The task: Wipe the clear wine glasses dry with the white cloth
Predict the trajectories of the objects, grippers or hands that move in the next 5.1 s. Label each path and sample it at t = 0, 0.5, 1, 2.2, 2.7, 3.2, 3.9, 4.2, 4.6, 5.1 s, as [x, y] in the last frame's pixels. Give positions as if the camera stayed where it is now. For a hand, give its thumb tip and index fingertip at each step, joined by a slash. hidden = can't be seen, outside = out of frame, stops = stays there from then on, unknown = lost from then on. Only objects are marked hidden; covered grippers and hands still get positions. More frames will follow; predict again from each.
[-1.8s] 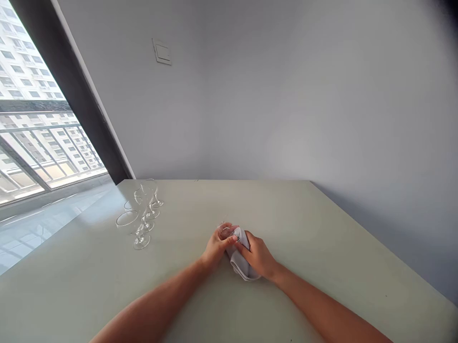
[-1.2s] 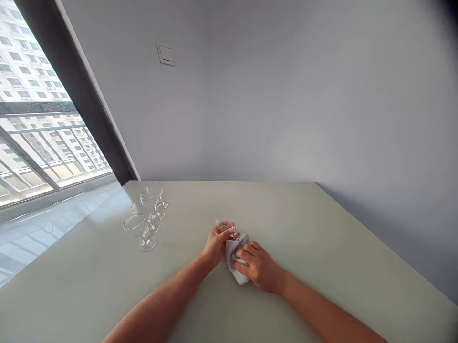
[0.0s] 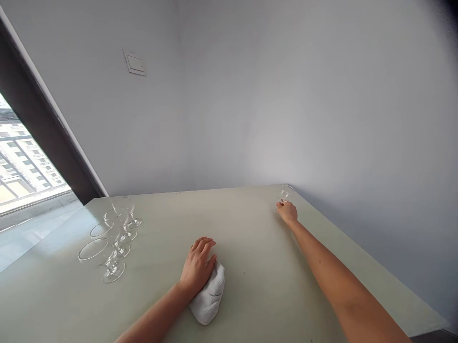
white cloth: [210, 296] [210, 296] [210, 296] [232, 242] [210, 245] [212, 256] [226, 260] [226, 255] [228, 252] [228, 258]
clear wine glass: [103, 259] [103, 259] [103, 259] [199, 224] [203, 236] [206, 244] [215, 255] [219, 246] [220, 243] [218, 250]
left hand: [212, 255]/[218, 244] [210, 255]/[217, 249] [131, 279]/[97, 279] [201, 232]/[193, 218] [209, 242]/[201, 226] [213, 248]/[211, 229] [216, 249]/[218, 256] [220, 251]/[217, 247] [219, 251]/[217, 249] [218, 255]/[215, 263]
right hand: [278, 205]/[277, 207] [281, 208]/[283, 207] [245, 264]/[243, 262] [238, 215]/[237, 222] [216, 241]/[204, 236] [212, 255]/[212, 254] [229, 256]/[225, 257] [230, 245]/[223, 250] [229, 240]/[226, 249] [232, 257]/[230, 261]

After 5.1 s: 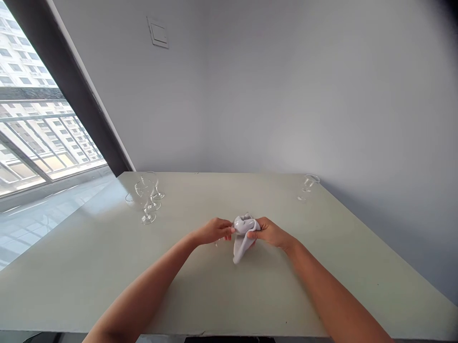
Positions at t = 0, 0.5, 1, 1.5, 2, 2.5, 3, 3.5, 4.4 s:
white cloth: [244, 235] [258, 206] [250, 220] [238, 242] [243, 243] [244, 243] [239, 229] stops
clear wine glass: [235, 227] [231, 218] [242, 226] [247, 213] [229, 218] [228, 218] [219, 216] stops
left hand: [235, 231]/[231, 238] [226, 221]/[221, 230] [236, 231]/[235, 231] [235, 226]/[239, 215] [227, 218]/[230, 209] [226, 218]/[230, 210] [220, 209]/[224, 207] [218, 208]/[221, 207] [217, 206]/[220, 207]
right hand: [249, 234]/[246, 237] [265, 210]/[257, 208] [251, 213]/[243, 216] [239, 220]/[231, 223] [237, 225]/[235, 231] [237, 226]/[236, 232] [244, 220]/[238, 220] [239, 234]/[235, 224] [238, 232]/[234, 222]

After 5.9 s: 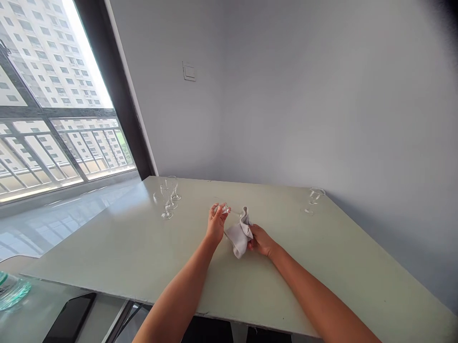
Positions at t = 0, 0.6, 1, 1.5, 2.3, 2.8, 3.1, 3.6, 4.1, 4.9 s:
white cloth: [240, 234] [248, 261] [248, 261] [248, 261] [243, 265] [237, 245] [248, 231] [261, 225] [261, 223] [245, 240]
clear wine glass: [221, 210] [235, 214] [283, 202] [300, 199] stops
clear wine glass: [163, 203] [163, 203] [163, 203] [163, 203] [163, 203] [179, 203] [229, 213] [238, 221] [237, 221] [237, 230]
left hand: [220, 207]/[219, 206] [237, 219]/[230, 206] [253, 241]/[251, 229] [251, 236]/[249, 229] [174, 205]/[162, 207] [191, 203]/[176, 200] [233, 217]/[222, 205] [238, 227]/[232, 211] [237, 228]/[232, 211] [235, 233]/[241, 221]
right hand: [245, 225]/[245, 233] [235, 222]/[237, 221] [277, 208]/[276, 208] [295, 206]/[297, 205] [236, 243]/[238, 239] [249, 226]/[249, 231] [259, 220]/[256, 222] [265, 222]/[264, 220] [267, 222]/[267, 221] [241, 240]/[236, 229]

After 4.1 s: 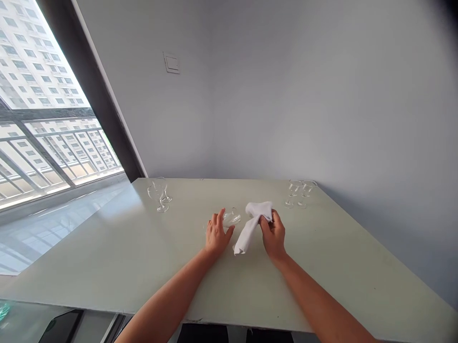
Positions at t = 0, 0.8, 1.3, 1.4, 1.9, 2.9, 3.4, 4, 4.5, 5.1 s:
white cloth: [252, 223] [235, 242] [236, 247] [238, 242] [246, 241] [231, 221] [244, 222] [244, 242] [231, 242] [240, 258]
clear wine glass: [230, 220] [230, 229] [230, 234] [233, 229] [238, 231] [231, 228] [242, 223] [238, 215] [214, 219] [208, 208]
left hand: [230, 227]/[225, 211] [228, 232]/[234, 220] [235, 244]/[233, 223] [233, 238]/[233, 220] [234, 235]/[232, 234] [227, 232]/[226, 234] [238, 233]/[237, 219] [232, 223]/[232, 212] [220, 214]/[224, 218] [205, 207]/[205, 201]
right hand: [260, 220]/[259, 219] [234, 240]/[228, 229] [236, 244]/[231, 237] [239, 236]/[235, 232] [246, 234]/[244, 234] [232, 243]/[225, 227] [259, 213]/[245, 217] [243, 226]/[237, 231] [235, 244]/[226, 234] [234, 240]/[233, 231]

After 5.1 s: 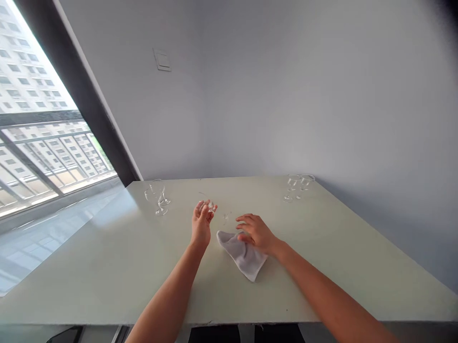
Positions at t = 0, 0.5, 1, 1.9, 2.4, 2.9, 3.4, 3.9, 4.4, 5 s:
white cloth: [243, 255] [250, 253] [250, 253] [239, 252] [246, 226] [260, 225] [242, 232] [250, 238] [251, 235] [249, 234]
clear wine glass: [210, 208] [238, 206] [279, 189] stops
clear wine glass: [155, 199] [155, 199] [155, 199] [153, 200] [187, 200] [235, 214] [237, 222] [242, 229] [243, 225] [242, 221]
left hand: [206, 206]/[205, 201] [235, 225]/[223, 208] [236, 231]/[230, 215] [165, 201]/[149, 203] [196, 201]/[186, 199] [235, 224]/[228, 207] [233, 224]/[240, 212] [239, 231]/[238, 237] [239, 230]/[237, 235] [236, 227]/[237, 220]
right hand: [236, 237]/[235, 229] [242, 213]/[242, 214] [276, 195]/[275, 198] [232, 243]/[228, 241] [253, 215]/[253, 224] [260, 215]/[253, 214] [248, 221]/[244, 228] [251, 234]/[248, 236] [252, 233]/[250, 234] [250, 224]/[247, 227]

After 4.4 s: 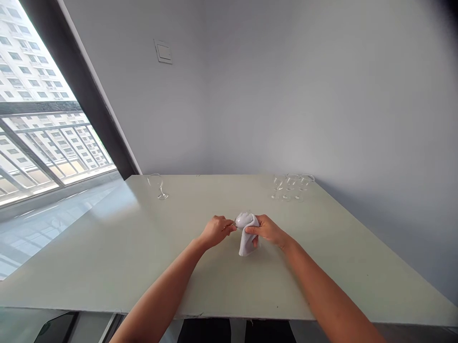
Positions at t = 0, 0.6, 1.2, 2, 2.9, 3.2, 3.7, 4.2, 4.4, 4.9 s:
white cloth: [247, 232] [244, 231] [245, 226] [247, 222] [235, 238] [241, 228] [239, 227] [242, 236] [248, 239] [248, 239]
clear wine glass: [238, 223] [238, 219] [236, 223] [243, 223] [228, 216] [227, 217] [220, 213] [207, 203] [219, 213] [249, 191]
left hand: [235, 227]/[233, 232] [232, 224]/[233, 218] [231, 227]/[230, 231] [238, 230]/[236, 220] [232, 219]/[232, 214] [233, 221]/[230, 213] [222, 211]/[226, 213] [209, 205]/[202, 201] [228, 221]/[218, 208] [238, 238]/[241, 221]
right hand: [247, 231]/[245, 232] [246, 222]/[243, 225] [249, 229]/[244, 228] [254, 209]/[249, 216] [240, 221]/[236, 229] [244, 217]/[243, 220] [237, 231]/[235, 226] [241, 220]/[241, 217] [228, 225]/[230, 219] [246, 199]/[246, 204]

